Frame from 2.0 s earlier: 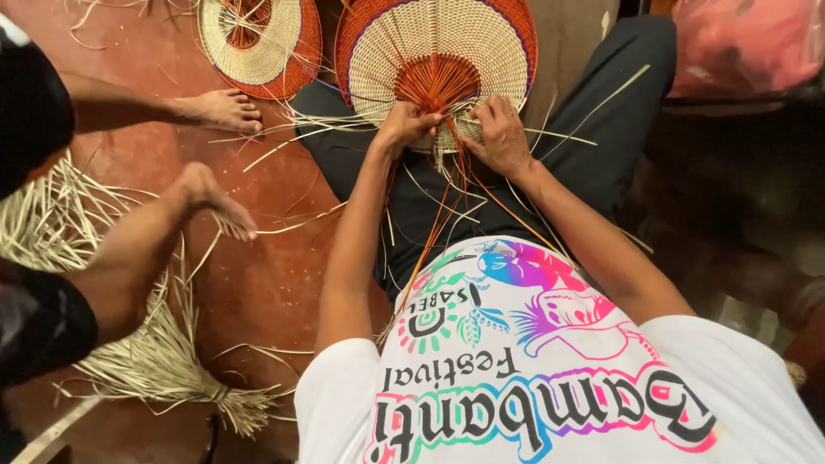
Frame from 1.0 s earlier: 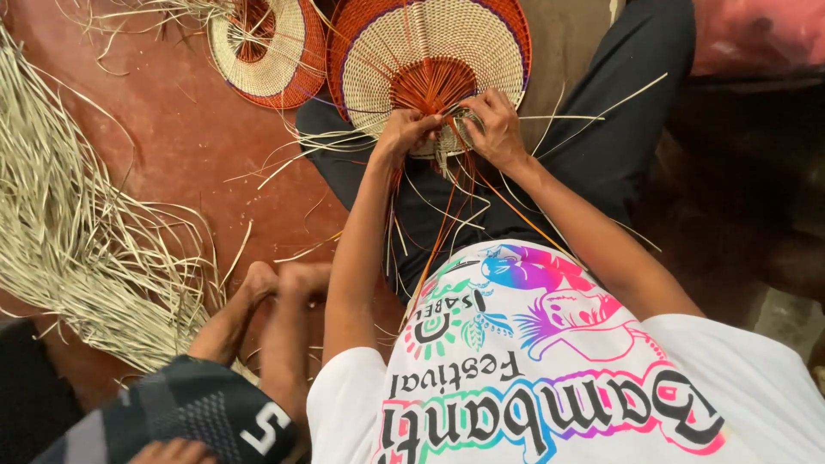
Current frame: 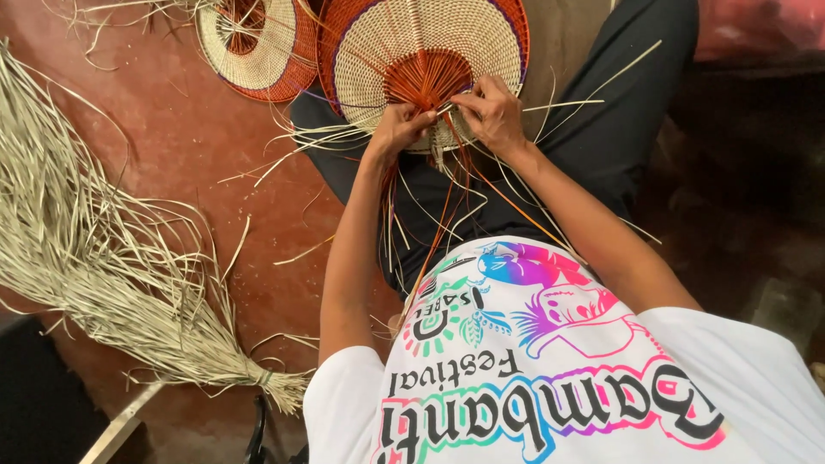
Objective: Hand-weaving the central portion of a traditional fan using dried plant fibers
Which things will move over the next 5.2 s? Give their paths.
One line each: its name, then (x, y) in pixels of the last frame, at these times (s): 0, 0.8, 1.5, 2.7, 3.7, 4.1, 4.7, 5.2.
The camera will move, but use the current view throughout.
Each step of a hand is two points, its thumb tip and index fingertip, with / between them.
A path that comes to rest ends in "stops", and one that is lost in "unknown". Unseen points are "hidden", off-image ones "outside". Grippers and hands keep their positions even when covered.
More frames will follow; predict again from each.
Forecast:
left hand: (436, 115)/(432, 124) (434, 116)/(428, 122) (434, 116)/(423, 120) (425, 119)/(414, 126) (423, 108)/(425, 115) (429, 120)/(430, 113) (441, 127)/(431, 126) (425, 108)/(427, 116)
right hand: (461, 101)/(453, 99) (447, 123)/(445, 117) (440, 127)/(443, 116) (433, 118)/(434, 129) (452, 84)/(438, 119) (429, 88)/(429, 122) (435, 114)/(439, 125) (439, 98)/(439, 125)

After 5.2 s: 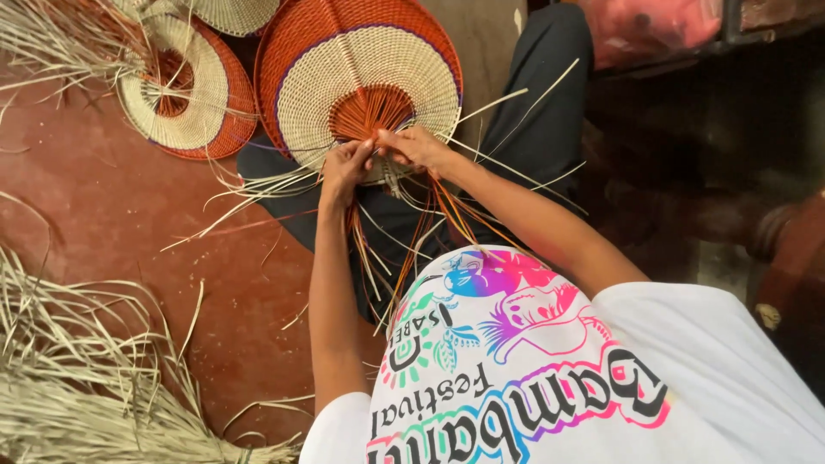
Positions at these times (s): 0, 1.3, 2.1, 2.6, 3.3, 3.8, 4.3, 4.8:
large orange and cream woven fan with loose fiber ends: (360, 80) (364, 99) (365, 105) (362, 104) (370, 101) stops
left hand: (370, 141)/(373, 148) (367, 153)/(370, 150) (357, 169)/(356, 147) (441, 153)/(435, 159) (344, 155)/(339, 160) (345, 147)/(341, 164) (422, 187)/(416, 179) (413, 143)/(416, 132)
right hand: (381, 130)/(385, 155) (369, 146)/(393, 163) (369, 152)/(384, 169) (371, 151)/(383, 164) (372, 129)/(388, 158) (375, 129)/(393, 159) (385, 164)/(396, 161) (396, 155)/(394, 154)

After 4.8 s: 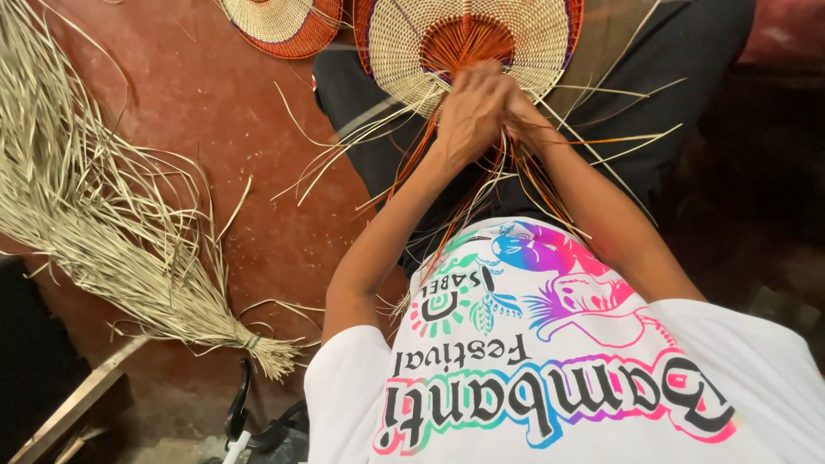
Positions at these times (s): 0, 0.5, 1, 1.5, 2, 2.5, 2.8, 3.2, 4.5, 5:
left hand: (503, 93)/(509, 81) (434, 116)/(431, 119) (357, 220)/(332, 182) (462, 101)/(442, 85) (471, 129)/(467, 131) (462, 77)/(467, 108) (456, 107)/(458, 112) (462, 92)/(464, 104) (459, 98)/(461, 109) (459, 90)/(454, 101)
right hand: (476, 104)/(475, 101) (465, 94)/(470, 99) (468, 92)/(473, 96) (473, 94)/(478, 106) (473, 91)/(485, 105) (476, 95)/(482, 108) (475, 97)/(481, 109) (474, 99)/(484, 110) (454, 91)/(456, 97) (480, 101)/(493, 96)

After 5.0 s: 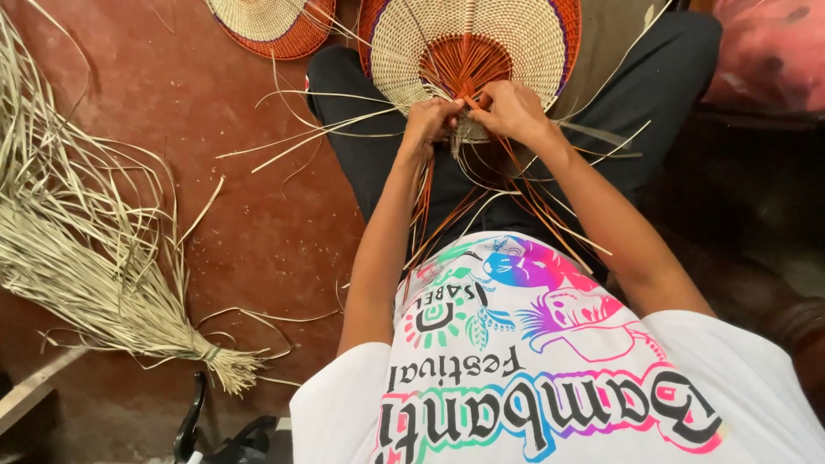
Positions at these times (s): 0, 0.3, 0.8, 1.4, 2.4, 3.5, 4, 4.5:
right hand: (478, 115)/(490, 111) (473, 123)/(478, 129) (478, 105)/(479, 106) (474, 109)/(480, 114) (496, 101)/(499, 120) (487, 97)/(487, 110) (482, 105)/(477, 123) (482, 109)/(487, 112)

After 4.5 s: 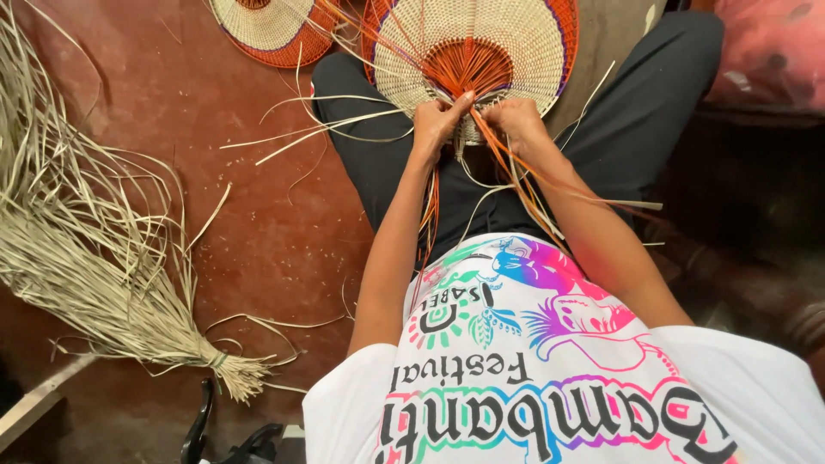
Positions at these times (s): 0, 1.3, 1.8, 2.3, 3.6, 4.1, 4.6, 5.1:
left hand: (473, 98)/(461, 117) (467, 111)/(459, 121) (461, 121)/(461, 121) (462, 119)/(465, 123) (473, 115)/(469, 119) (468, 115)/(463, 123) (465, 113)/(462, 121) (457, 111)/(457, 127)
right hand: (487, 110)/(491, 114) (465, 130)/(479, 145) (419, 221)/(444, 211) (453, 92)/(454, 75) (482, 113)/(476, 123) (471, 125)/(471, 133) (470, 129)/(476, 146) (464, 129)/(464, 125)

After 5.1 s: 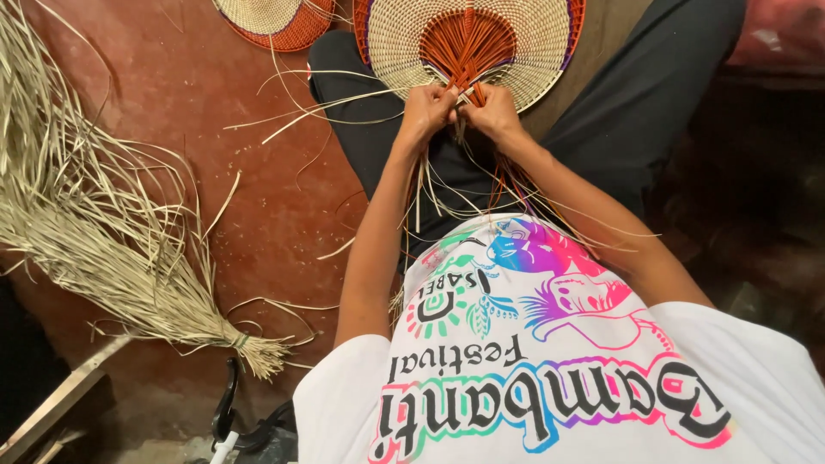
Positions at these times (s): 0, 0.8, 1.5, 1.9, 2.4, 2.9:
left hand: (453, 93)/(454, 109) (444, 94)/(447, 88) (441, 114)/(444, 116) (383, 206)/(383, 204) (403, 74)/(367, 16) (516, 97)/(512, 95)
right hand: (462, 111)/(462, 107) (453, 90)/(473, 107) (458, 88)/(468, 115) (480, 73)/(487, 81) (464, 78)/(466, 98) (462, 93)/(468, 105)

